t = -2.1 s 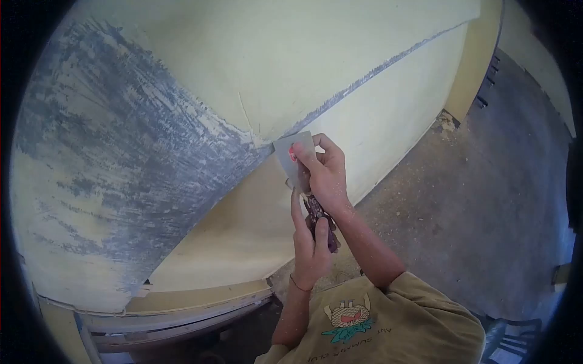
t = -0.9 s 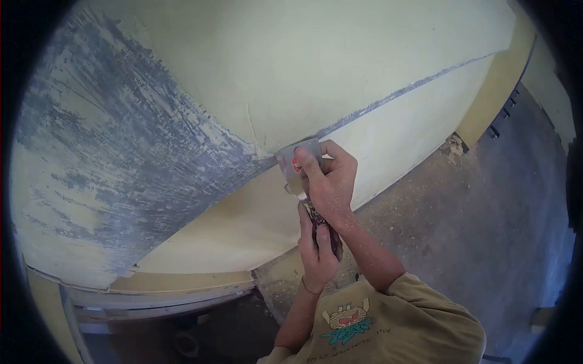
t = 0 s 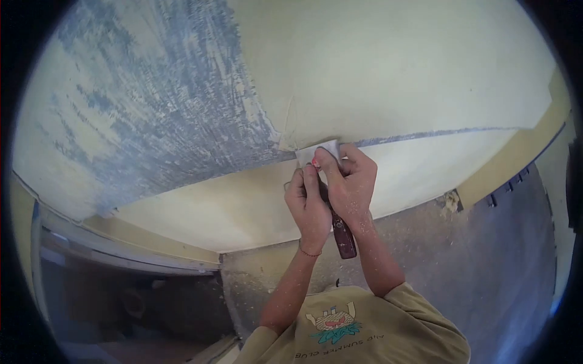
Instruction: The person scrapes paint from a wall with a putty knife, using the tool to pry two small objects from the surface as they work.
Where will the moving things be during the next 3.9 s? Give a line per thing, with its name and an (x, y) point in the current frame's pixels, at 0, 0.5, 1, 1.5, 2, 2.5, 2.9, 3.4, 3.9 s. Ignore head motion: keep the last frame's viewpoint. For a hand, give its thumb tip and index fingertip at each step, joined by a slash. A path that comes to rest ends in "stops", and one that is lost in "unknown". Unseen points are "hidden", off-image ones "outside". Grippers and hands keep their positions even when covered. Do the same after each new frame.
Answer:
putty knife with maroon handle: (330, 198) (323, 180) (332, 187) (339, 194) (334, 192) (335, 196) (326, 191) (337, 195) (341, 195)
left hand: (306, 166)/(321, 180) (288, 151)/(315, 159) (300, 157)/(315, 173) (306, 161)/(325, 174) (303, 158)/(318, 173) (302, 159)/(318, 176) (291, 154)/(306, 166) (297, 153)/(318, 166) (294, 157)/(318, 168)
right hand: (322, 154)/(329, 167) (305, 139)/(314, 148) (315, 144)/(332, 159) (322, 146)/(336, 162) (322, 142)/(339, 161) (319, 142)/(329, 158) (307, 135)/(314, 147) (312, 136)/(326, 153) (311, 140)/(327, 153)

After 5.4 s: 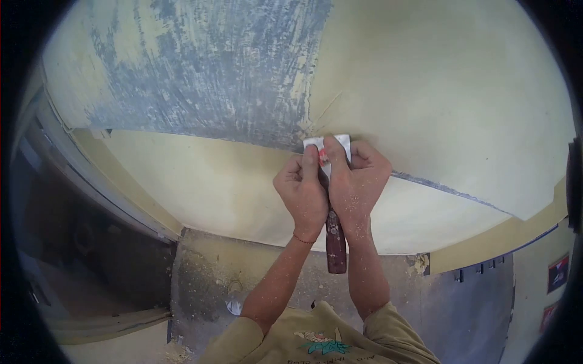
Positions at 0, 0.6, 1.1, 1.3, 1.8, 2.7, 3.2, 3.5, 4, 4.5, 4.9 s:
putty knife with maroon handle: (332, 202) (324, 204) (322, 195) (305, 226) (290, 203) (277, 198) (275, 192) (275, 201) (277, 192) stops
left hand: (308, 145)/(320, 168) (307, 147)/(317, 172) (307, 127)/(317, 156) (286, 169)/(293, 196) (261, 143)/(262, 173) (269, 204)/(277, 198) (263, 198)/(276, 193) (258, 206)/(270, 202) (259, 199)/(271, 195) (264, 203)/(273, 199) (257, 199)/(268, 195)
right hand: (332, 138)/(335, 158) (331, 142)/(332, 161) (335, 131)/(333, 151) (312, 202)/(316, 204) (285, 253)/(305, 214) (277, 235)/(287, 217) (272, 235)/(288, 211) (265, 246)/(281, 219) (269, 234)/(286, 218) (278, 236)/(285, 220) (274, 232)/(282, 213)

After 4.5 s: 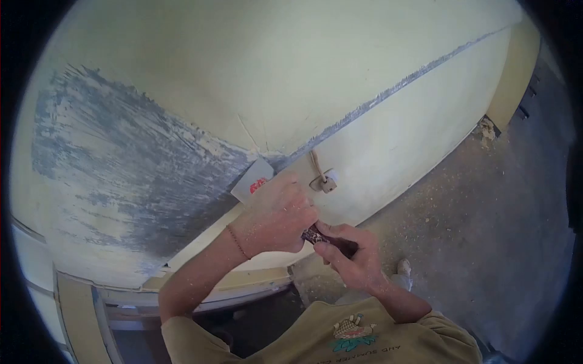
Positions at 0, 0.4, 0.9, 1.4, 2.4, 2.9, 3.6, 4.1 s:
putty knife with maroon handle: (295, 220) (292, 219) (286, 216) (286, 214) (270, 207) (294, 220) (292, 215) (283, 214)
left hand: (291, 230)/(292, 223) (282, 233)/(286, 224) (279, 232)/(283, 222) (279, 228)/(284, 219) (261, 223)/(266, 212) (282, 231)/(286, 223) (284, 229)/(286, 220) (278, 233)/(283, 222)
right hand: (318, 248)/(315, 230) (311, 249)/(307, 229) (308, 248)/(306, 229) (308, 245)/(305, 223) (292, 235)/(288, 218) (319, 245)/(312, 232) (315, 244)/(309, 228) (306, 238)/(301, 230)

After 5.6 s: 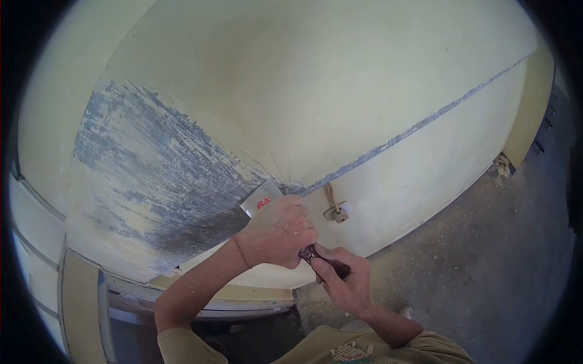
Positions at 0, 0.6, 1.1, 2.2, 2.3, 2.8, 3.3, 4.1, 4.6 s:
putty knife with maroon handle: (300, 240) (283, 231) (287, 234) (286, 232) (294, 238) (259, 208) (260, 215) (255, 212) (273, 226)
left hand: (293, 251)/(296, 242) (277, 244)/(282, 234) (278, 244)/(281, 234) (280, 240)/(281, 229) (287, 247)/(292, 239) (247, 218)/(248, 209) (249, 229)/(250, 215) (239, 222)/(241, 209) (262, 236)/(264, 226)
right hand: (316, 262)/(312, 252) (302, 256)/(300, 247) (302, 257)/(300, 245) (302, 256)/(299, 248) (310, 261)/(307, 254) (281, 237)/(277, 231) (276, 240)/(273, 233) (272, 231)/(269, 229) (296, 256)/(290, 247)

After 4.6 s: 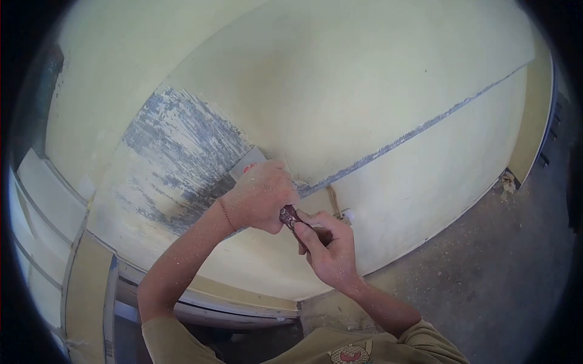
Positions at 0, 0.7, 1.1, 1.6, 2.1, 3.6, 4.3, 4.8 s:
putty knife with maroon handle: (283, 207) (306, 239) (443, 312) (395, 292) (348, 315) (308, 235) (315, 230) (314, 230)
left hand: (273, 218)/(276, 208) (302, 244)/(303, 239) (335, 350)/(336, 345) (371, 307)/(381, 309) (353, 318)/(353, 319) (303, 252)/(307, 235) (314, 248)/(319, 237) (315, 215)/(316, 225)
right hand: (299, 228)/(295, 222) (323, 252)/(322, 250) (440, 309)/(448, 312) (400, 299)/(399, 302) (432, 304)/(438, 301) (319, 196)/(314, 206) (327, 191)/(322, 201) (325, 196)/(320, 197)

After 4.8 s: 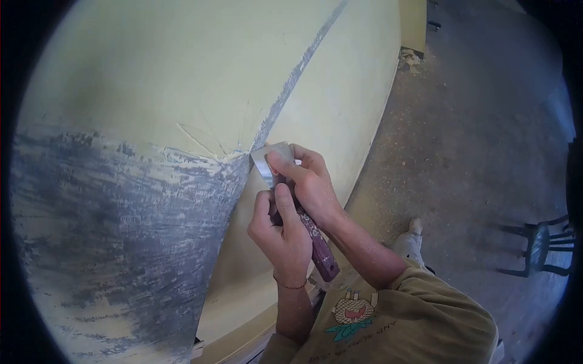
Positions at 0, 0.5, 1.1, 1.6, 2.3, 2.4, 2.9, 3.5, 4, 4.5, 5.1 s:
putty knife with maroon handle: (293, 207) (297, 209) (293, 212) (299, 207) (299, 204) (299, 212) (306, 200) (303, 195) (307, 196) (310, 196) (316, 178)
left hand: (280, 188)/(289, 199) (271, 176)/(283, 189) (272, 168)/(276, 181) (279, 153)/(275, 173) (274, 156)/(279, 178) (271, 163)/(276, 183) (280, 151)/(282, 172) (277, 151)/(284, 170) (276, 151)/(282, 167) (277, 148)/(285, 166) (277, 142)/(290, 158)
right hand: (273, 153)/(267, 161) (271, 154)/(267, 164) (273, 148)/(269, 166) (276, 141)/(269, 156) (277, 142)/(271, 157) (273, 149)/(268, 164) (281, 136)/(274, 152) (280, 136)/(274, 153) (277, 139)/(273, 152) (288, 142)/(280, 152) (282, 128)/(287, 144)

